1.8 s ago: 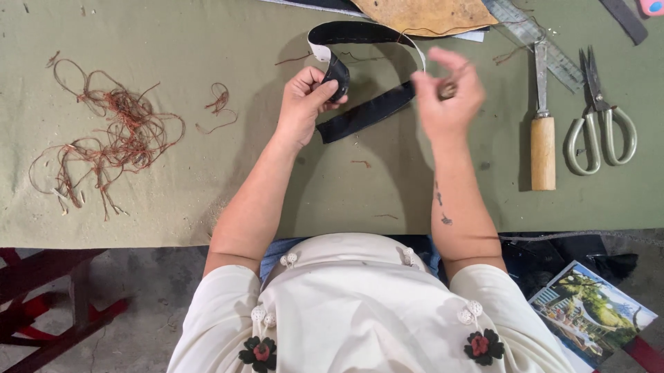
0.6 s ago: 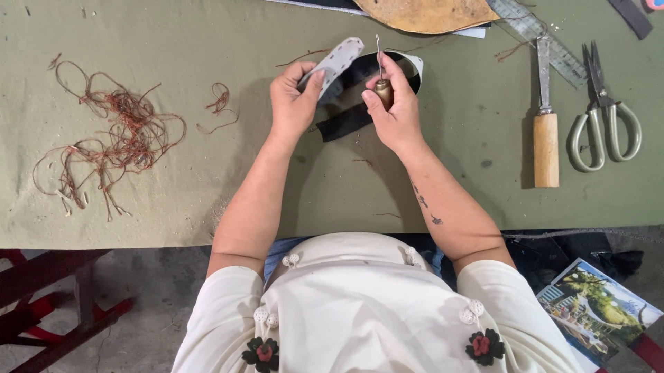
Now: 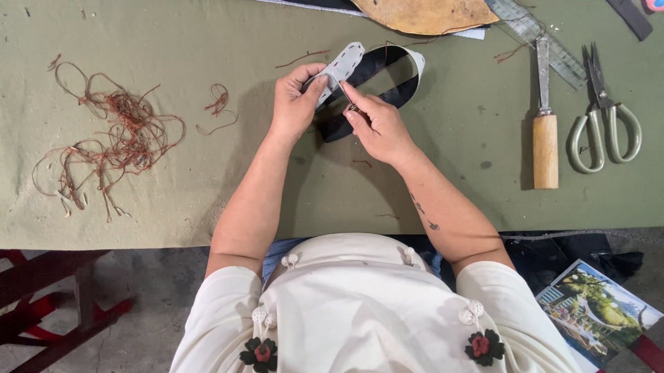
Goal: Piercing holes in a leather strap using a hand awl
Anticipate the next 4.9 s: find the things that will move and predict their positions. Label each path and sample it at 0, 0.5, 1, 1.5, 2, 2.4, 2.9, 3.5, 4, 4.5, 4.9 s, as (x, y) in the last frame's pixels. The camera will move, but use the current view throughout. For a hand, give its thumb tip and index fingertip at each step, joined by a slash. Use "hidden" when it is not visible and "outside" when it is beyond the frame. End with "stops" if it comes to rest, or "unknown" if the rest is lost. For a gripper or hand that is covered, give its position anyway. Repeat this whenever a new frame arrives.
black leather strap with pale backing: (403, 51) (404, 51) (405, 51) (403, 53) (402, 51) (399, 54) (281, 56) (269, 70) (252, 79) (260, 83) (261, 82)
wooden-handled awl: (353, 107) (352, 107) (351, 111) (352, 116) (350, 111) (377, 88) (394, 78) (406, 72) (377, 84) (382, 83) (384, 82)
long brown stitching thread: (423, 42) (423, 42) (423, 42) (423, 42) (423, 42) (423, 42) (423, 42) (423, 42) (423, 42) (423, 42) (450, 47)
left hand: (325, 76)/(331, 72) (325, 78)/(330, 73) (321, 84)/(326, 82) (324, 80)/(328, 83) (332, 85)/(337, 86) (340, 94)/(336, 70) (250, 70)/(249, 58) (155, 79)/(150, 54) (300, 55)/(303, 41) (374, 49)/(383, 49) (369, 46)/(368, 49)
right hand: (351, 113)/(341, 85) (352, 113)/(341, 88) (349, 117)/(339, 94) (347, 118)/(336, 96) (349, 116)/(340, 93) (372, 88)/(369, 66) (390, 80)/(388, 59) (399, 74)/(404, 52) (375, 86)/(370, 68) (386, 81)/(372, 69) (390, 80)/(375, 70)

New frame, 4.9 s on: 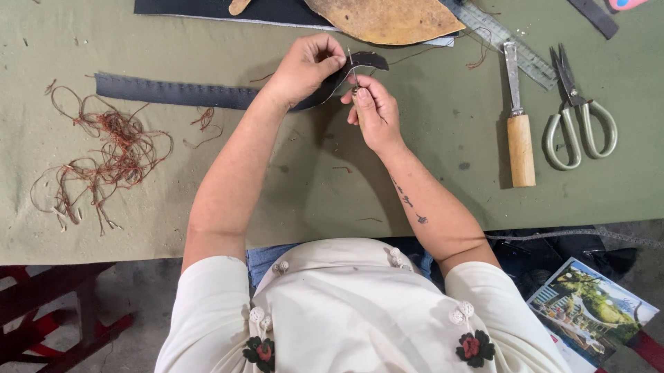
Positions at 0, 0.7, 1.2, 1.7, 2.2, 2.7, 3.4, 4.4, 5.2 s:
black leather strap with pale backing: (241, 97) (244, 102) (256, 97) (258, 100) (243, 99) (240, 100) (242, 103) stops
wooden-handled awl: (357, 92) (357, 102) (370, 92) (366, 96) (356, 101) (357, 101) (355, 102) (353, 97) (361, 99)
long brown stitching thread: (407, 57) (410, 59) (294, 50) (144, 111) (169, 109) (169, 109) (268, 76) (270, 74) (236, 81)
left hand: (342, 59)/(341, 62) (339, 57)/(336, 64) (231, 51)/(233, 50) (52, 113)/(48, 85) (339, 69)/(348, 62) (338, 75)/(339, 74) (336, 78)/(335, 85) (326, 70)/(329, 74) (318, 68)/(315, 56)
right hand: (361, 89)/(349, 81) (356, 97)/(361, 61) (373, 83)/(373, 64) (366, 88)/(358, 78) (358, 91)/(347, 84) (359, 92)/(349, 84) (356, 94)/(345, 87) (355, 93)/(346, 86) (355, 98)/(353, 75)

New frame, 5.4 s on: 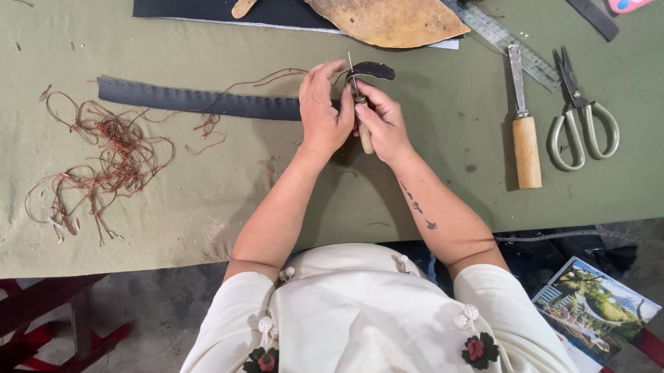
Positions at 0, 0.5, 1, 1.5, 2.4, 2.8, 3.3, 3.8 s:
wooden-handled awl: (361, 105) (354, 117) (355, 110) stops
left hand: (346, 87)/(344, 65) (325, 90)/(333, 81) (338, 91)/(337, 85) (337, 79)/(338, 85) (329, 72)/(328, 73) (324, 71)/(326, 76) (321, 72)/(322, 78) (322, 73)/(319, 81)
right hand: (358, 107)/(352, 82) (352, 116)/(340, 98) (351, 116)/(346, 90) (350, 112)/(348, 88) (354, 111)/(347, 86) (352, 113)/(345, 90) stops

